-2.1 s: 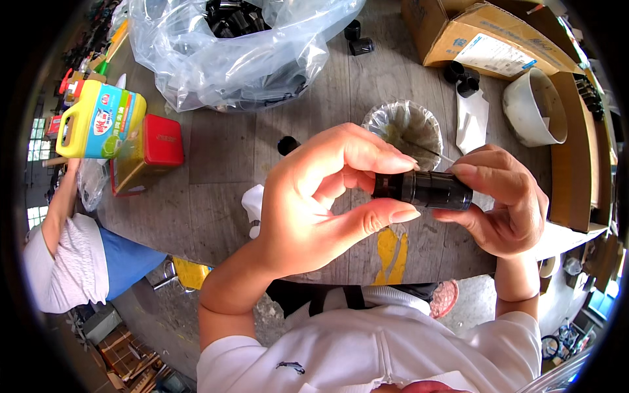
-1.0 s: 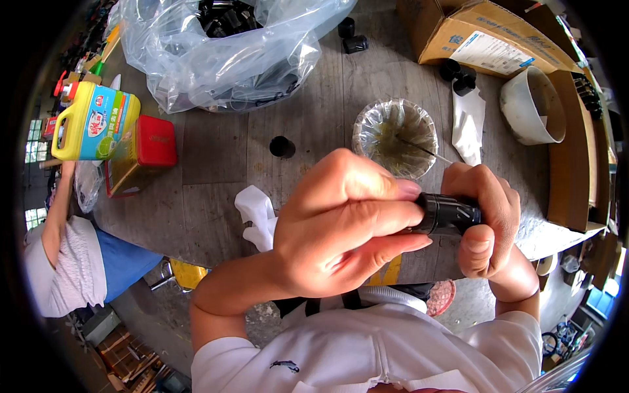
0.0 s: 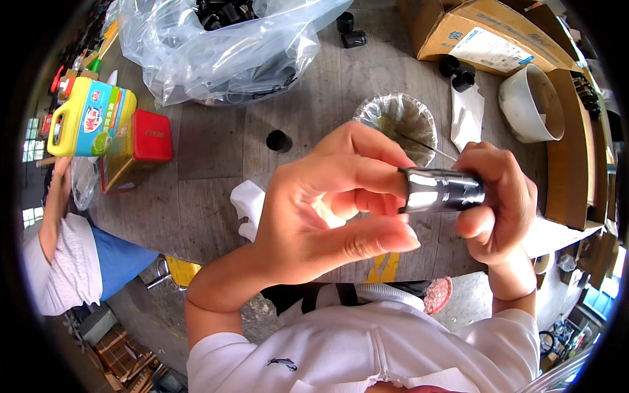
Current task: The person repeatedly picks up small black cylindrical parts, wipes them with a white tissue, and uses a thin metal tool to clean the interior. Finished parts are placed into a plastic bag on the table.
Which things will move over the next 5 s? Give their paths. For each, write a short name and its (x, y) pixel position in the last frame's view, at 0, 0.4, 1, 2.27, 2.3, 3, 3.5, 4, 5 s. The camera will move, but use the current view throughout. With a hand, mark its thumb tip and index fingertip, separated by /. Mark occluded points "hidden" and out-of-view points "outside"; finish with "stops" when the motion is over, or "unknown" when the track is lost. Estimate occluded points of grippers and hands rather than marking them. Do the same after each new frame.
black cylindrical part with chrome end: (442, 191) (438, 189) (424, 187) (142, 103) (140, 106) (229, 272) (280, 289) (265, 295) (404, 276)
crumpled white tissue: (248, 208) (248, 208) (248, 208) (248, 208) (248, 208) (258, 256) (257, 310) (280, 299) (298, 261)
left hand: (417, 236)/(417, 188) (410, 226)/(399, 204) (403, 220)/(396, 201) (163, 142)/(112, 54) (143, 138)/(100, 62) (261, 283)/(207, 276) (307, 301)/(264, 293) (298, 331)/(250, 280) (337, 283)/(279, 243)
right hand: (435, 241)/(457, 173) (427, 261)/(457, 190) (412, 254)/(450, 194) (496, 162)/(489, 159) (480, 178)/(481, 171) (291, 245)/(291, 242) (275, 307)/(300, 291) (274, 291)/(291, 274) (374, 316)/(391, 247)

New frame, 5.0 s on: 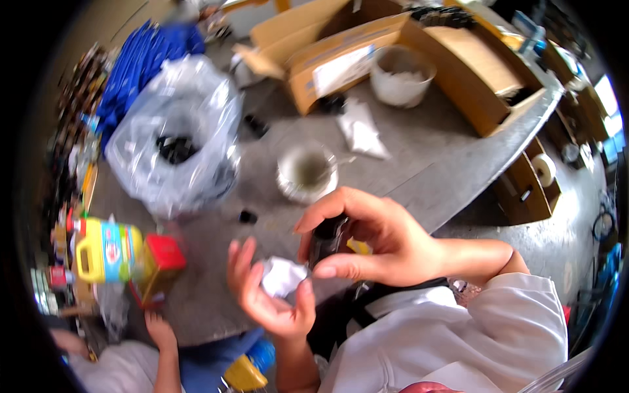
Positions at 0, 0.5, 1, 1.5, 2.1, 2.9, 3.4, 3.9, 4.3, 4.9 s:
black cylindrical part with chrome end: (327, 239) (490, 15) (465, 27) hidden hidden hidden hidden hidden hidden hidden
black cylindrical part with chrome end: hidden hidden hidden hidden hidden hidden hidden hidden (168, 143) (234, 100)
thin metal tool: (339, 163) (339, 163) (339, 163) (339, 163) (339, 163) (339, 163) (339, 163) (339, 163) (339, 163) (319, 154)
left hand: (313, 279)/(258, 263) (259, 279)/(248, 275) (249, 280)/(250, 275) (254, 283)/(255, 278) (216, 279)/(214, 271) (215, 145)/(209, 135) (203, 149)/(197, 147) (199, 155)/(188, 139) (180, 147)/(177, 135) (240, 118)/(215, 98)
right hand: (328, 275)/(306, 226) (480, 15)/(485, 9) (462, 34)/(464, 22) (475, 17)/(476, 11) (367, 99)/(359, 97) (363, 81)/(352, 73) (349, 125)/(338, 124) (345, 131)/(340, 129) (343, 132)/(339, 129) (342, 144)/(335, 139)

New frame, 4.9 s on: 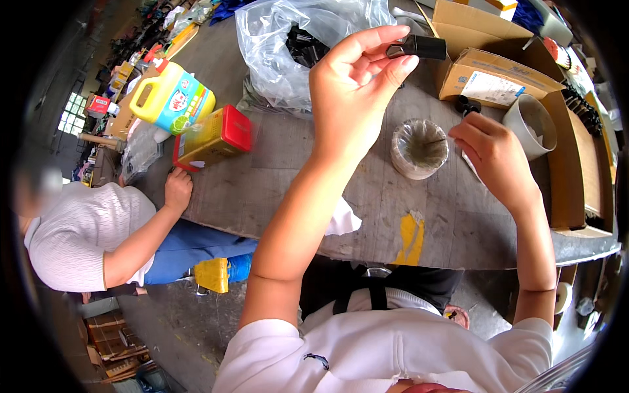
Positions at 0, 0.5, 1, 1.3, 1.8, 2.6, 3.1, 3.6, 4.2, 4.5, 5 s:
black cylindrical part with chrome end: (418, 47) (391, 57) (368, 52) (382, 54) (408, 78) (442, 118) (437, 118) (435, 124) (442, 120) (431, 116) (444, 125)
thin metal tool: (440, 140) (449, 143) (443, 140) (447, 135) (466, 125) (478, 128) (474, 129) (471, 130) (475, 130) (472, 134) (481, 132)
left hand: (414, 64)/(401, 33) (391, 73)/(377, 43) (360, 62)/(365, 47) (373, 67)/(382, 58) (396, 85)/(413, 86) (424, 109)/(444, 134) (440, 129)/(433, 123) (427, 139)/(428, 111) (422, 130)/(440, 111) (427, 129)/(422, 102) (419, 107)/(445, 148)
right hand: (462, 146)/(461, 138) (456, 146)/(463, 141) (461, 136)/(464, 145) (459, 141)/(460, 146) (471, 137)/(479, 135) (489, 148)/(502, 136) (487, 149)/(498, 138) (487, 151)/(496, 138) (489, 154)/(496, 138) (490, 156)/(497, 142) (490, 152)/(501, 141)

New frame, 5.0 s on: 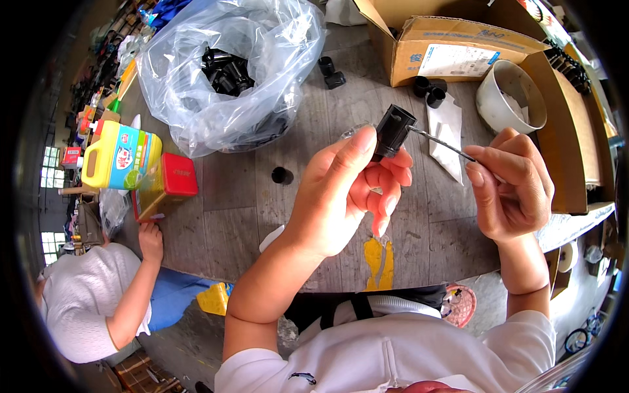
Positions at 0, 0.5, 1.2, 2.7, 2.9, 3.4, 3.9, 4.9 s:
black cylindrical part with chrome end: (391, 135) (394, 137) (399, 142) (331, 88) (347, 92) (369, 117) (362, 128) (215, 154)
small black cylindrical cap: (435, 97) (435, 97) (435, 97) (435, 97) (437, 97) (441, 100) (471, 95) (303, 155)
thin metal tool: (443, 143) (434, 137) (432, 140) (402, 166) stops
left hand: (350, 121)/(400, 162) (341, 125)/(401, 174) (347, 124)/(399, 183) (328, 110)/(326, 79) (342, 117)/(340, 85) (366, 138)/(364, 106) (359, 157)/(348, 110) (224, 171)/(212, 143)
right hand: (462, 160)/(475, 148) (454, 148)/(457, 151) (457, 137)/(460, 158) (443, 95)/(445, 91) (443, 100)/(445, 91) (456, 111)/(454, 84) (466, 103)/(479, 89) (311, 166)/(315, 129)

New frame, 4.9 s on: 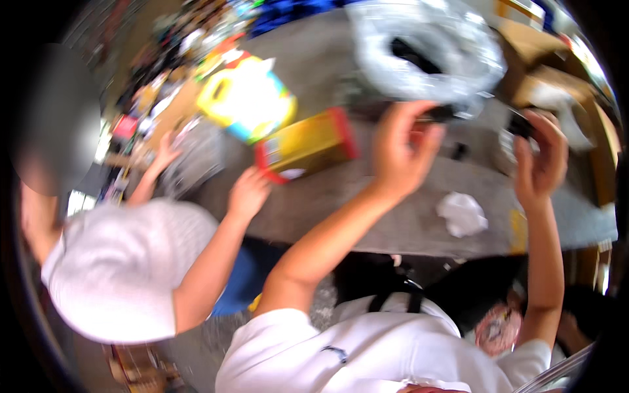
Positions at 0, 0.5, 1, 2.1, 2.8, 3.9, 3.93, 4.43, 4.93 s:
black cylindrical part with chrome end: (432, 115) (402, 115) (416, 136) (412, 145) (421, 154) (433, 146) (433, 148) (433, 161) (439, 159)
small black cylindrical cap: (520, 125) (471, 114) (451, 138) (441, 157) (442, 163) (441, 169) (440, 172) (433, 183) (420, 172)
left hand: (438, 130)/(430, 105) (404, 129)/(399, 106) (412, 150)/(410, 120) (414, 159)/(406, 129) (416, 164)/(416, 141) (439, 194)/(427, 136) (440, 195)/(429, 138) (435, 195)/(428, 152) (395, 158)/(438, 148)
right hand: (518, 134)/(532, 112) (475, 127)/(480, 102) (453, 152)/(457, 127) (430, 173)/(448, 144) (428, 180)/(446, 153) (439, 180)/(444, 160) (438, 183)/(442, 164) (424, 220)/(429, 127) (422, 203)/(435, 128)

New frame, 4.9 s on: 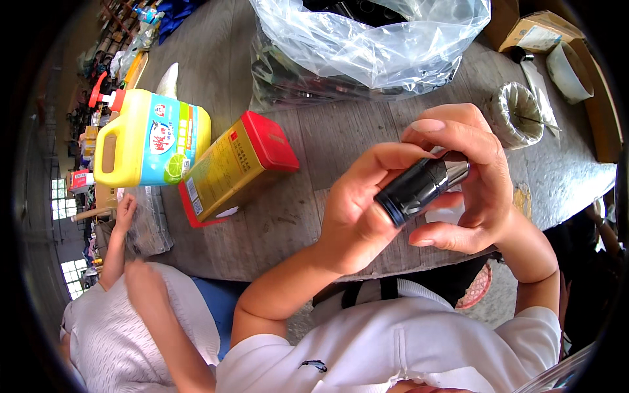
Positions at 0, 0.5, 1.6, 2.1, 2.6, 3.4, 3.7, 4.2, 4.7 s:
black cylindrical part with chrome end: (432, 180) (429, 175) (424, 191) (411, 190) (418, 167) (412, 238) (419, 243) (422, 231) (408, 224)
small black cylindrical cap: (401, 200) (392, 183) (408, 213) (383, 212) (399, 204) (389, 282) (390, 283) (397, 279) (394, 257)
crumpled white tissue: (444, 213) (444, 213) (444, 213) (444, 213) (444, 213) (448, 245) (410, 267) (403, 238) (391, 258)
left hand: (357, 211)/(424, 146) (348, 170)/(435, 150) (413, 271)/(432, 157) (357, 247)/(419, 148) (400, 248)/(416, 131) (377, 341)/(422, 214) (387, 329)/(424, 219) (408, 308)/(427, 197) (405, 316)/(424, 186)
right hand: (411, 240)/(421, 127) (456, 215)/(467, 152) (447, 202)/(445, 170) (436, 209)/(425, 164) (479, 198)/(456, 122) (446, 259)/(469, 242) (397, 289)/(393, 309) (404, 275)/(410, 276) (411, 278)/(406, 282)

